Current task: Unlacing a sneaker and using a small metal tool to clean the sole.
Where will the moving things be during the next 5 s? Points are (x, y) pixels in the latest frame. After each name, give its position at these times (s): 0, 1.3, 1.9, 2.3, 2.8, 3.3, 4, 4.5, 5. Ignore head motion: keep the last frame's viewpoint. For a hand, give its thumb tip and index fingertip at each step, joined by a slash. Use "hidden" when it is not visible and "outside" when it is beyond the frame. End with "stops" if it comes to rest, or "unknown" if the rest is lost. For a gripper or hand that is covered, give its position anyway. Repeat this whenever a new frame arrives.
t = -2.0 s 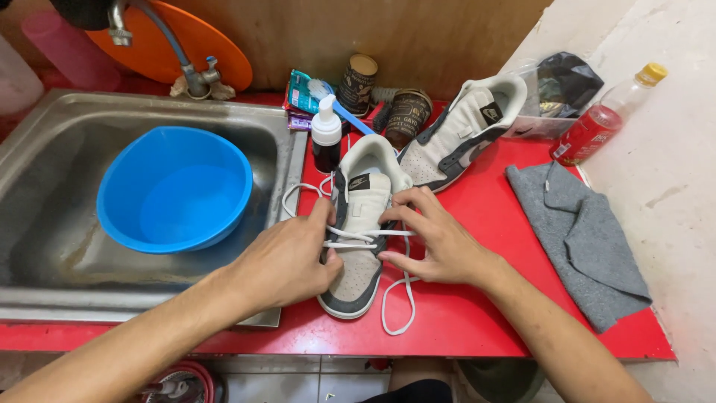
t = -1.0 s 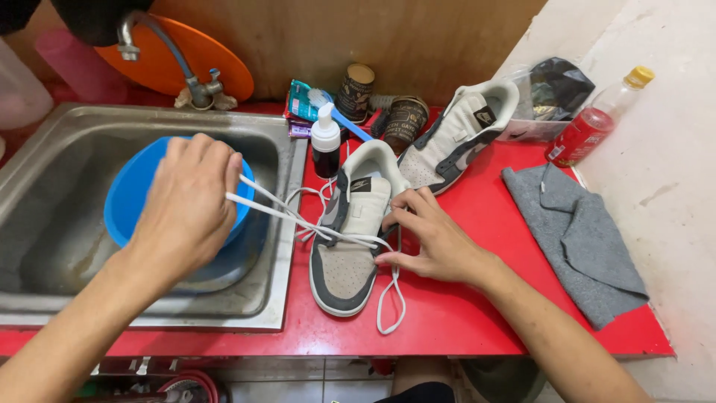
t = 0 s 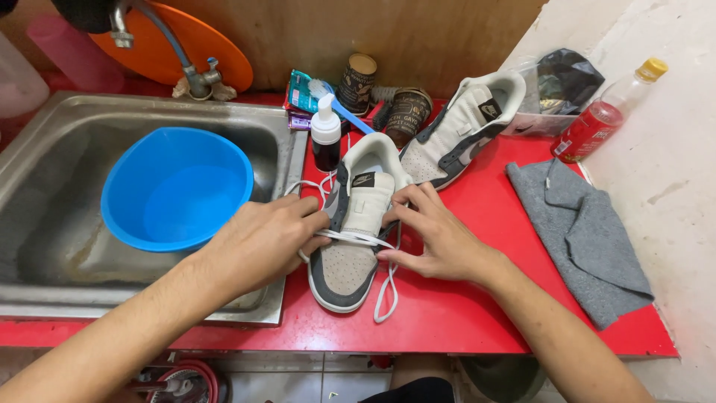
white shoelace: (345, 236) (239, 186) (243, 237) (328, 269) (352, 265) (381, 254) (374, 252) (380, 251) (377, 261)
left hand: (318, 239)/(318, 232) (233, 126)/(214, 151) (269, 174)/(225, 153) (346, 257)/(344, 209) (344, 274)/(348, 238) (337, 261)/(345, 243) (353, 267)/(356, 241) (341, 238)/(345, 231) (344, 264)/(349, 242)
right hand: (380, 255)/(381, 227) (377, 253)/(381, 226) (380, 255)/(383, 226) (383, 245)/(372, 243) (388, 240)/(393, 225) (435, 192)/(445, 200) (392, 236)/(399, 232) (427, 194)/(444, 219) (418, 203)/(417, 220)

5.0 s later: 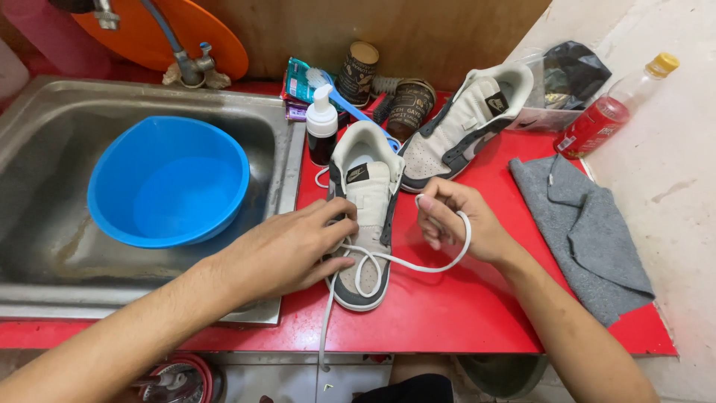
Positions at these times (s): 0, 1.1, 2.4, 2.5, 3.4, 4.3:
grey and white sneaker: (362, 213) (362, 195) (356, 224) (357, 221) (493, 248) (504, 234)
white shoelace: (380, 257) (404, 265) (338, 219) (322, 198) (365, 196) (342, 137)
white shoelace: (320, 177) (320, 177) (320, 177) (320, 177) (320, 177) (333, 121)
left hand: (347, 261)/(352, 238) (384, 267)/(414, 237) (353, 230)/(362, 231) (337, 199)/(351, 198) (362, 222)/(377, 186) (329, 141)/(335, 120)
right hand: (423, 199)/(421, 216) (404, 262)/(381, 242) (368, 226)/(374, 195) (359, 235)/(375, 208) (509, 226)/(534, 250) (358, 142)/(347, 164)

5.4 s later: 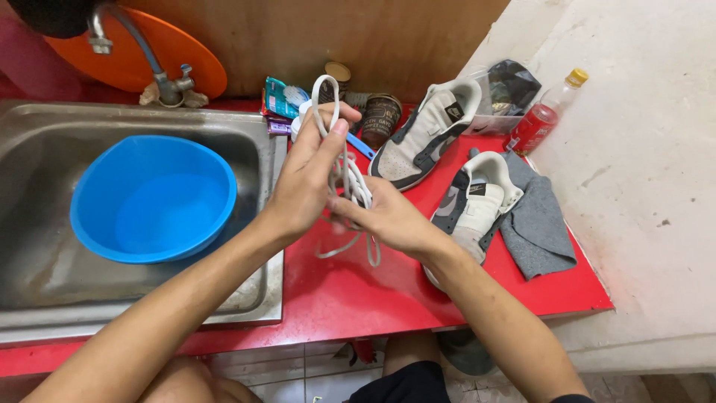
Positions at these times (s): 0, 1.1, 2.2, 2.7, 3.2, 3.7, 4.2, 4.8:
white shoelace: (347, 177) (358, 194) (371, 170) (410, 173) (403, 187) (360, 184) (342, 188) (372, 215)
white shoelace: (347, 179) (358, 194) (371, 170) (410, 173) (403, 187) (360, 184) (342, 188) (372, 215)
left hand: (339, 126)/(358, 127) (373, 162)/(377, 172) (358, 146)/(371, 150) (405, 200)/(410, 168) (378, 168)/(409, 177) (355, 141)/(377, 154) (332, 134)/(352, 154) (382, 169)/(396, 188)
right hand: (323, 203)/(330, 207) (345, 204)/(366, 163) (383, 185)/(371, 190) (425, 124)/(417, 144) (425, 120)/(412, 122) (348, 182)/(365, 145) (360, 204)/(349, 226) (370, 183)/(387, 153)

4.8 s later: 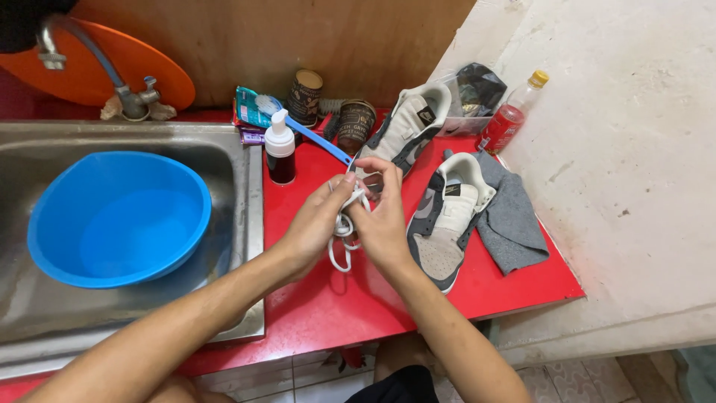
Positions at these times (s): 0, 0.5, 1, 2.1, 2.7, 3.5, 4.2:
grey and white sneaker: (449, 219) (449, 219) (449, 219) (449, 219) (449, 219) (445, 237) (323, 267)
white shoelace: (347, 222) (359, 223) (374, 262) (332, 220) (482, 106) (479, 150) (479, 150)
white shoelace: (347, 222) (359, 223) hidden (332, 220) (482, 106) (479, 150) (479, 150)
left hand: (353, 175)/(369, 192) (355, 182)/(384, 204) (378, 234)/(397, 202) (344, 169)/(356, 187) (395, 219)/(411, 224) (353, 232)/(365, 221) (319, 190)/(315, 166)
right hand: (342, 190)/(358, 158) (365, 224)/(352, 184) (388, 174)/(348, 182) (302, 247)/(328, 180) (473, 88)/(470, 94) (462, 165)/(454, 151) (337, 163)/(326, 157)

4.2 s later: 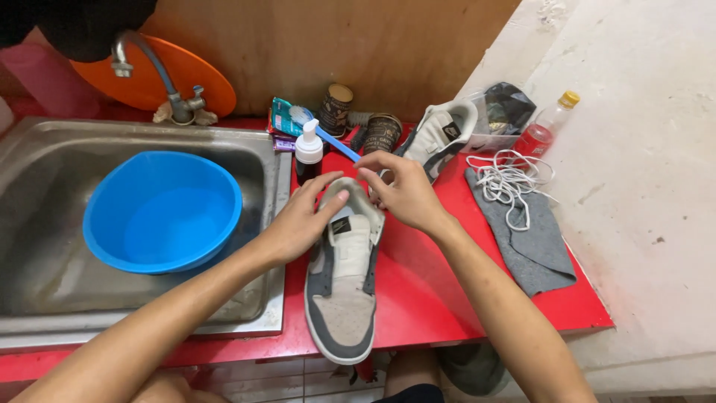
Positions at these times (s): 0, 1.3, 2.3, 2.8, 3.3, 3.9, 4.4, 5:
grey and white sneaker: (343, 269) (324, 188) (312, 196) (330, 219) (322, 222) (334, 249) (339, 237) (364, 206)
thin metal pick tool: hidden hidden hidden (369, 231) (389, 236) (380, 198) (410, 195) (431, 196)
left hand: (345, 197)/(343, 175) (294, 133)/(328, 143) (246, 107)/(290, 121) (289, 116)/(327, 139) (275, 118)/(307, 146) (293, 138)/(319, 165) (299, 133)/(335, 145) (344, 137)/(375, 143)
right hand: (364, 173)/(354, 167) (377, 204)/(342, 202) (365, 199)/(361, 215) (374, 229)/(369, 232) (382, 235)/(375, 230) (380, 203)/(366, 195) (393, 192)/(383, 186) (413, 194)/(410, 190)

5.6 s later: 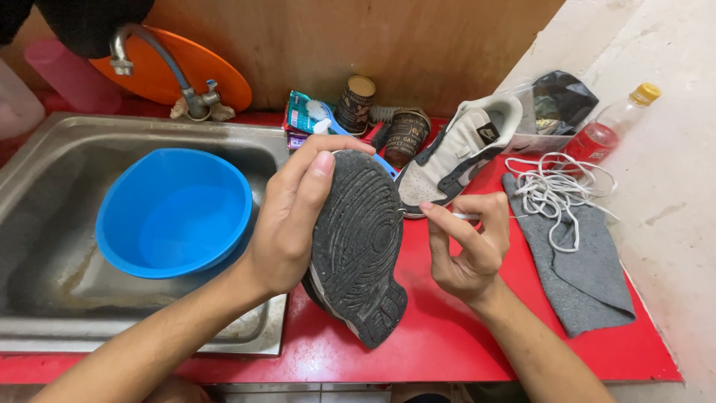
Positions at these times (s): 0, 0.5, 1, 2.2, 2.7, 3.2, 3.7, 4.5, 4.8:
thin metal pick tool: (462, 216) (471, 214) (463, 215) (463, 213) (471, 207) stops
left hand: (325, 157)/(370, 156) (329, 159)/(374, 158) (334, 160)/(377, 155) stops

